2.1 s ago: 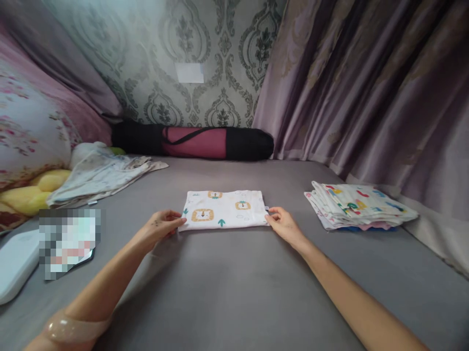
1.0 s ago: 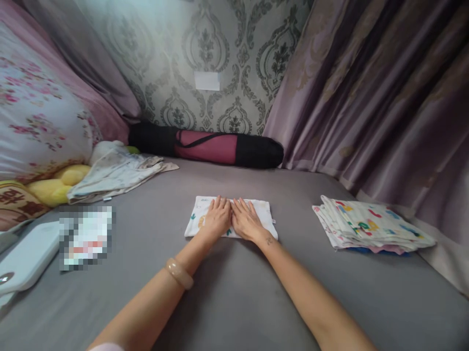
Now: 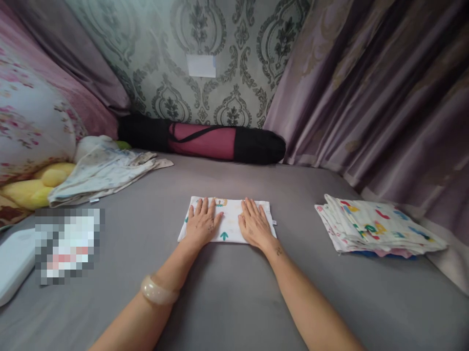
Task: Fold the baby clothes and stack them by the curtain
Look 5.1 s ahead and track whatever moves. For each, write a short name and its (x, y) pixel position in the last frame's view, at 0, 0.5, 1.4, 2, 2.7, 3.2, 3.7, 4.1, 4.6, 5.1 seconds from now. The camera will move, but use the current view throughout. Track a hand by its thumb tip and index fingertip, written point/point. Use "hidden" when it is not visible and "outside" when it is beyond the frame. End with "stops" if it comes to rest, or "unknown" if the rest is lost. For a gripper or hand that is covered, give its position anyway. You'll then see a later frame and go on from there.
left hand: (220, 214)/(213, 201) (218, 215)/(208, 202) (231, 219)/(226, 205) (195, 191)/(203, 190) (165, 187)/(180, 186) (194, 190)/(202, 190) (227, 218)/(223, 203) (219, 215)/(214, 201) (211, 212)/(203, 201) (210, 202)/(212, 199)
right hand: (241, 217)/(243, 202) (250, 213)/(256, 201) (239, 217)/(241, 203) (219, 217)/(223, 203) (189, 211)/(195, 197) (203, 212)/(203, 199) unknown

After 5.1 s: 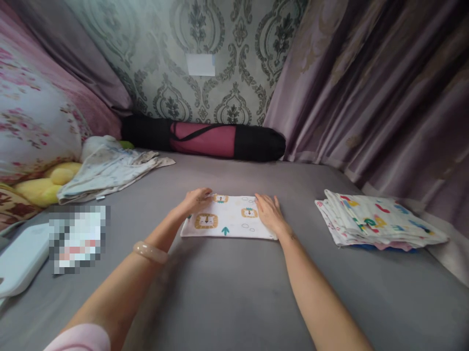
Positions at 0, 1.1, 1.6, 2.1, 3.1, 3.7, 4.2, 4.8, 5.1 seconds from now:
white lion-print baby garment: (230, 215) (237, 203) (235, 210) (235, 216) (229, 216) stops
left hand: (211, 198)/(214, 196) (212, 181)/(212, 180) (196, 216)/(210, 214) (212, 213)/(214, 214) (230, 209)/(227, 197) (212, 200)/(205, 189) (223, 204)/(216, 193) (228, 210)/(225, 202) (200, 192)/(206, 187)
right hand: (259, 201)/(254, 195) (275, 190)/(274, 187) (273, 218)/(263, 218) (266, 216)/(264, 223) (242, 212)/(241, 198) (256, 207)/(261, 196) (251, 207)/(255, 196) (236, 212)/(240, 200) (223, 212)/(229, 201)

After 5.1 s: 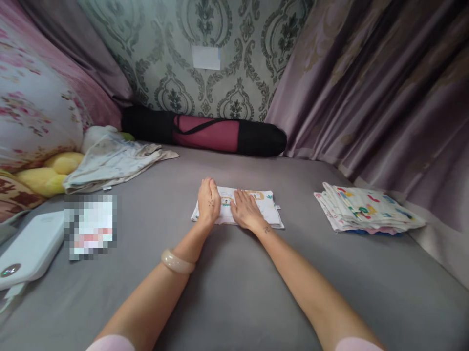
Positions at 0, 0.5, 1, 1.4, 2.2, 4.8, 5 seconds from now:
white lion-print baby garment: (237, 207) (237, 207) (237, 207) (237, 207) (237, 207) (393, 195) (374, 199)
left hand: (211, 182)/(214, 179) (186, 178)/(193, 176) (186, 176)/(194, 174) (233, 200)/(232, 190) (226, 199)/(217, 189) (361, 195)/(354, 190) (354, 198)/(343, 191)
right hand: (231, 203)/(235, 192) (217, 199)/(222, 189) (203, 197)/(205, 187) (237, 202)/(238, 190) (257, 203)/(259, 194) unknown

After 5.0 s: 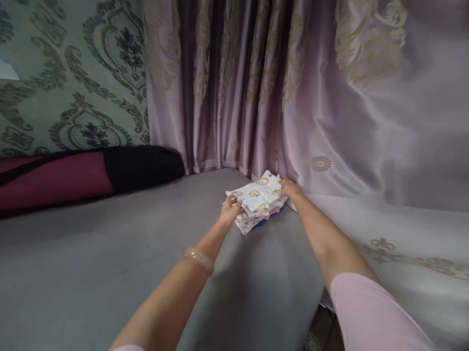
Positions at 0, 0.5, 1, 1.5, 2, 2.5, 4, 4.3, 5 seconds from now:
white lion-print baby garment: (256, 193) (237, 210) stops
white baby shirt with blue trim: hidden hidden hidden hidden hidden hidden outside (32, 330) (164, 244)
left hand: (243, 199)/(237, 194) (176, 247)/(179, 236) (123, 271)/(129, 252) (123, 270)/(128, 252) (125, 266)/(131, 250) (38, 283)/(59, 267) outside (82, 277)/(91, 282) (118, 284)/(108, 271)
right hand: (280, 187)/(279, 184) (268, 187)/(268, 185) (239, 192)/(239, 185) (234, 202)/(233, 196) (145, 275)/(136, 259) (138, 281)/(126, 268) (135, 279)/(125, 267) (98, 283)/(111, 250) unknown

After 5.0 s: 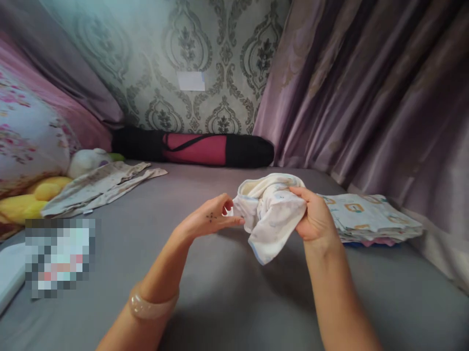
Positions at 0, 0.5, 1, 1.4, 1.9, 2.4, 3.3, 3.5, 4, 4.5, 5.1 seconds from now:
white baby shirt with blue trim: (271, 212) (277, 231) (235, 224) (234, 229) (232, 228) (236, 228) (248, 204) (239, 217) (225, 273) (219, 275) (224, 230)
left hand: (242, 222)/(232, 211) (245, 226)/(247, 221) (174, 218)/(177, 211) (205, 229)/(208, 222) (218, 227)/(218, 225) (216, 213)/(209, 214) (181, 152)/(186, 146) (191, 157)/(195, 153) (131, 200)/(140, 185) (199, 214)/(193, 221) (206, 190)/(203, 194)

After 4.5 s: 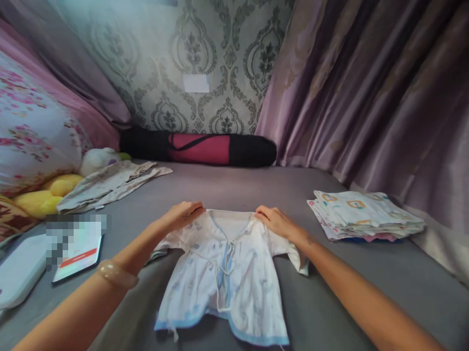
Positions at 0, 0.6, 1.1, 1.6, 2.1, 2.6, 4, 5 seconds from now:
white baby shirt with blue trim: (226, 268) (229, 228) (229, 229) (227, 224) (226, 223) (226, 223) (226, 225) (232, 224)
left hand: (205, 209)/(200, 216) (212, 188)/(208, 192) (217, 188)/(213, 192) (229, 192)/(229, 192) (252, 202)/(255, 198) (258, 203)/(257, 197) (259, 207)/(257, 197) (169, 205)/(170, 208)
right hand: (257, 214)/(257, 217) (249, 192)/(252, 195) (242, 190)/(243, 192) (277, 195)/(275, 199) (284, 218)/(285, 217) (289, 202)/(288, 196) (271, 206)/(272, 199) (278, 201)/(281, 196)

